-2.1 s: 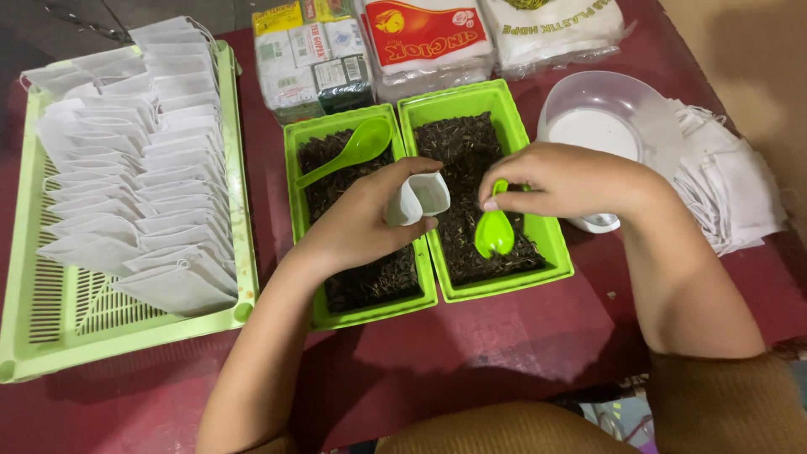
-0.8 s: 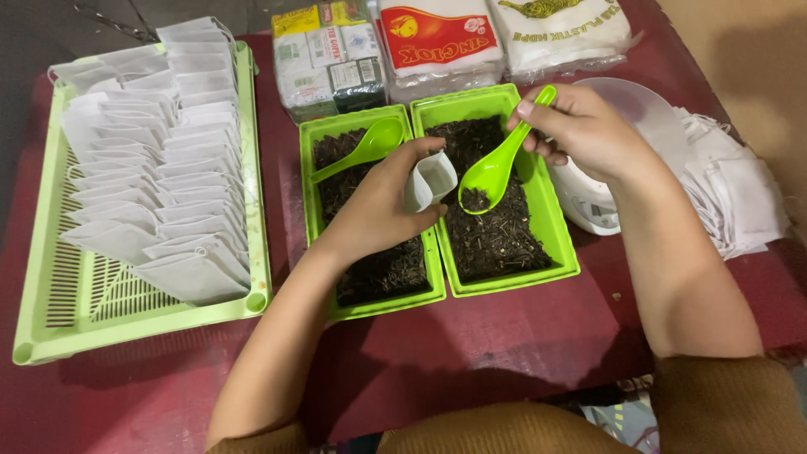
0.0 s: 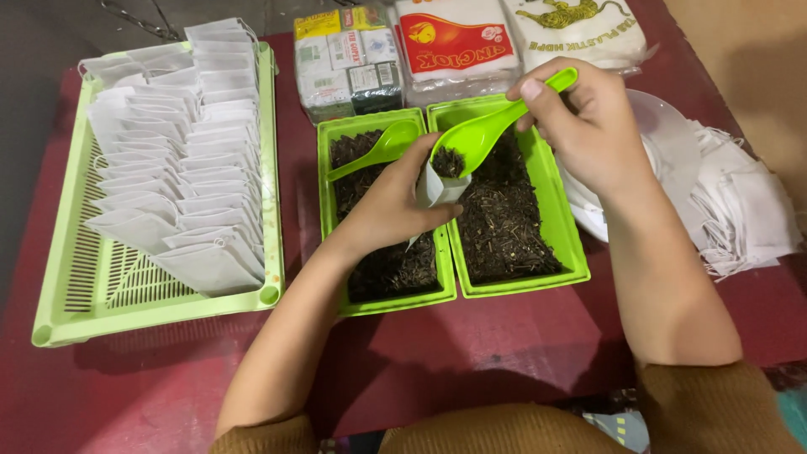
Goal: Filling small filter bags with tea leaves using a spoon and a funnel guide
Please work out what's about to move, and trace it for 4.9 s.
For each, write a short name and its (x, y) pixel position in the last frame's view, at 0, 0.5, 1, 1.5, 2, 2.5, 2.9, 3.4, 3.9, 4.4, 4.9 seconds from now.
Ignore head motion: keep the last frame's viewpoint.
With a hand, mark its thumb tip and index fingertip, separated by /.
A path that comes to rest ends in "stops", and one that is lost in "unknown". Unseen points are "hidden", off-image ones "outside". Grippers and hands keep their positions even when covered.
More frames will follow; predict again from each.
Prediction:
green plastic spoon: (489, 127) (477, 137) (539, 88) (490, 227) (504, 215) (527, 138) (500, 125) (519, 106) (492, 222) (498, 233) (492, 236)
white drawstring filter bag: (439, 189) (431, 197) (410, 185) (415, 182) (418, 184) (423, 182) (431, 193) (415, 185) (411, 186) (403, 188) (403, 188)
left hand: (459, 211)/(452, 139) (454, 203)/(448, 135) (435, 182)/(433, 121) (437, 185)/(440, 126) (440, 191)/(446, 130) (444, 196)/(447, 133) (459, 209)/(454, 131) (438, 198)/(440, 125) (436, 194)/(439, 129) (427, 184)/(427, 122) (417, 173)/(424, 117)
right hand: (526, 82)/(518, 92) (500, 139)/(495, 123) (607, 50)/(591, 61) (487, 208)/(480, 214) (505, 181)/(499, 191) (562, 88)/(560, 98) (549, 92)/(544, 94) (572, 113)/(563, 96) (483, 197)/(489, 202) (501, 206)/(500, 217) (504, 228)/(491, 227)

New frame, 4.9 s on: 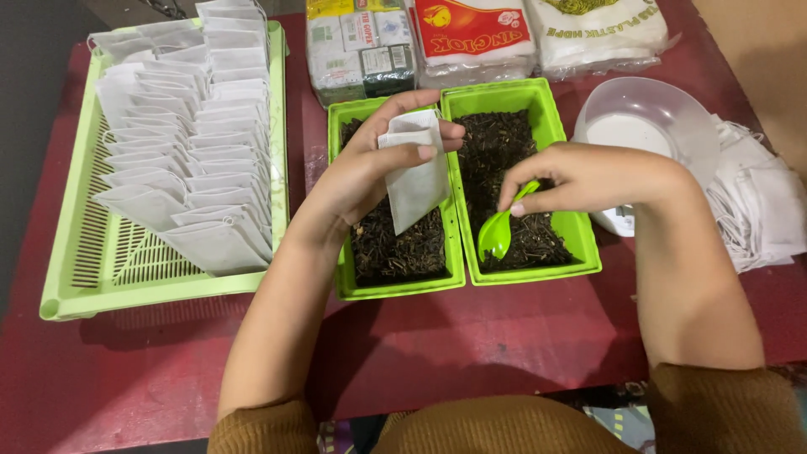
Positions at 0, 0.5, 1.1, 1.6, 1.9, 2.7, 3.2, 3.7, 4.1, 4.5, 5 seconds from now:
green plastic spoon: (502, 223) (509, 222) (535, 166) (522, 110) (489, 112) (506, 159) (502, 213) (505, 217) (533, 208) (542, 214) (541, 180)
white drawstring filter bag: (415, 170) (415, 166) (426, 162) (435, 169) (432, 180) (416, 163) (415, 165) (417, 165) (417, 164) (420, 167) (424, 163)
left hand: (431, 154)/(439, 98) (438, 156)/(439, 96) (448, 169)/(451, 109) (463, 186)/(463, 111) (458, 181)/(459, 107) (434, 154)/(432, 90) (439, 158)/(435, 96) (441, 159)/(437, 98) (440, 160)/(439, 98) (445, 162)/(443, 102) (450, 167)/(450, 107)
right hand: (515, 215)/(501, 215) (514, 199)/(509, 208) (559, 130)/(552, 137) (566, 84)/(559, 86) (529, 123)/(520, 110) (518, 143)/(511, 141) (507, 195)/(501, 200) (507, 201)/(504, 208) (553, 199)/(535, 200) (567, 198)/(548, 205) (567, 144)/(554, 156)

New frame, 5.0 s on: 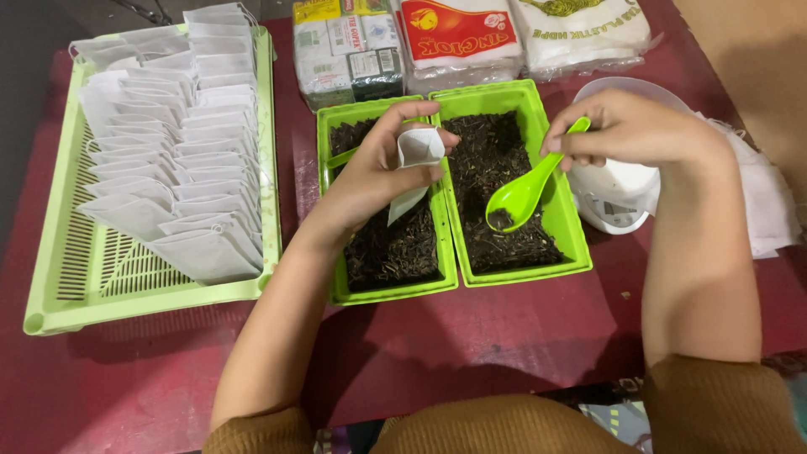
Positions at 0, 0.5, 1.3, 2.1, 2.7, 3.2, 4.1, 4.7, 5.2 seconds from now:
green plastic spoon: (531, 184) (522, 122) (516, 74) (527, 105) stops
white drawstring filter bag: (415, 169) (427, 177) (411, 175) (431, 154) (447, 123) (449, 135) (439, 119) (431, 126) (435, 132)
left hand: (441, 172)/(440, 113) (453, 189)/(456, 123) (434, 162)/(437, 108) (438, 155)/(428, 77) (468, 182)/(465, 146) (461, 165)/(456, 154) (464, 178)/(452, 129) (465, 189)/(453, 131) (465, 187)/(456, 134)
right hand: (556, 146)/(544, 158) (566, 80)/(550, 86) (563, 61)/(554, 53) (458, 186)/(456, 176) (477, 158)/(486, 151) (471, 162)/(457, 151) (465, 164)/(454, 148) (465, 165)/(467, 160) (460, 164)/(461, 161)

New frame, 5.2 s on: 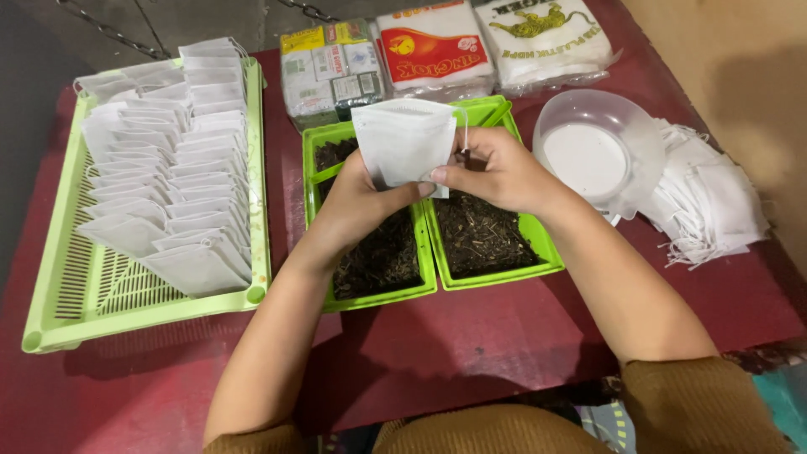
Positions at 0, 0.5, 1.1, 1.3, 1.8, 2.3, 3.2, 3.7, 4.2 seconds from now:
white drawstring filter bag: (406, 146) (401, 140) (407, 137) (412, 134) (421, 130) (425, 137) (608, 125) stops
left hand: (437, 195)/(427, 148) (427, 171)/(414, 140) (425, 173)/(416, 140) (427, 180)/(416, 139) (426, 175)/(419, 152) (427, 167)/(420, 154) (589, 111)/(601, 102) (578, 102)/(589, 68) (570, 117)/(579, 98)
right hand: (429, 175)/(430, 172) (432, 178)/(429, 161) (442, 166)/(445, 141) (442, 170)/(439, 142) (442, 164)/(440, 134) (450, 170)/(438, 139) (612, 127)/(626, 139) (676, 84)/(668, 76) (674, 102)/(666, 110)

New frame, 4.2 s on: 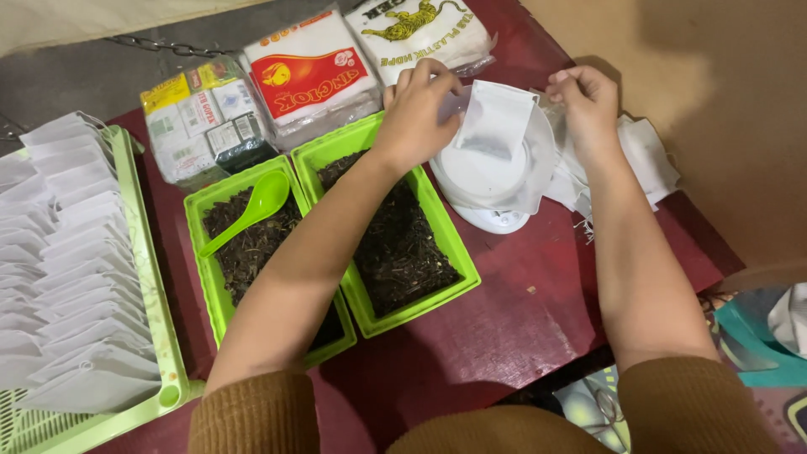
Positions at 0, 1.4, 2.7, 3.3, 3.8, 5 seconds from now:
white drawstring filter bag: (494, 121) (489, 126) (319, 191) (276, 205) (276, 196) (290, 200)
left hand: (458, 118)/(462, 97) (495, 100)/(493, 96) (302, 226)/(303, 202) (298, 270)/(282, 245) (295, 246)/(282, 225) (322, 250)/(291, 211)
right hand: (561, 75)/(555, 84) (515, 98)/(521, 93) (323, 193)/(307, 163) (309, 251)/(288, 224) (306, 232)/(295, 220) (321, 233)/(301, 212)

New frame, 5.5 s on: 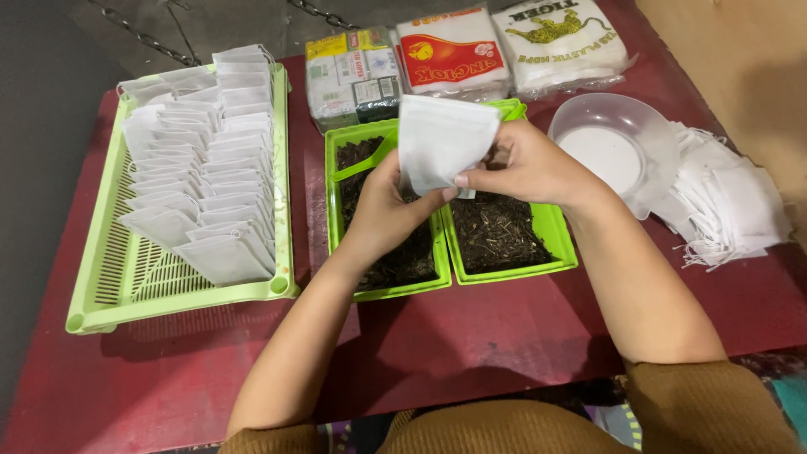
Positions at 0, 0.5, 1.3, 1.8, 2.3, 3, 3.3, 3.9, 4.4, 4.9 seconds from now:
white drawstring filter bag: (444, 145) (437, 150) (438, 149) (438, 160) (379, 176) (281, 206) (186, 224) (181, 242) (143, 249) (143, 249)
left hand: (458, 195)/(439, 159) (444, 177)/(434, 168) (436, 174)/(429, 153) (437, 187)/(424, 160) (360, 193)/(354, 192) (240, 201)/(234, 198) (109, 220)/(110, 218) (117, 259)/(128, 244) (282, 160)/(293, 147) (587, 170)/(602, 158)
right hand: (458, 186)/(438, 161) (455, 181)/(433, 155) (453, 175)/(441, 146) (455, 167)/(452, 135) (400, 174)/(391, 147) (269, 205)/(257, 181) (170, 216)/(179, 203) (178, 236)/(172, 231) (394, 140)/(376, 128) (714, 191)/(709, 167)

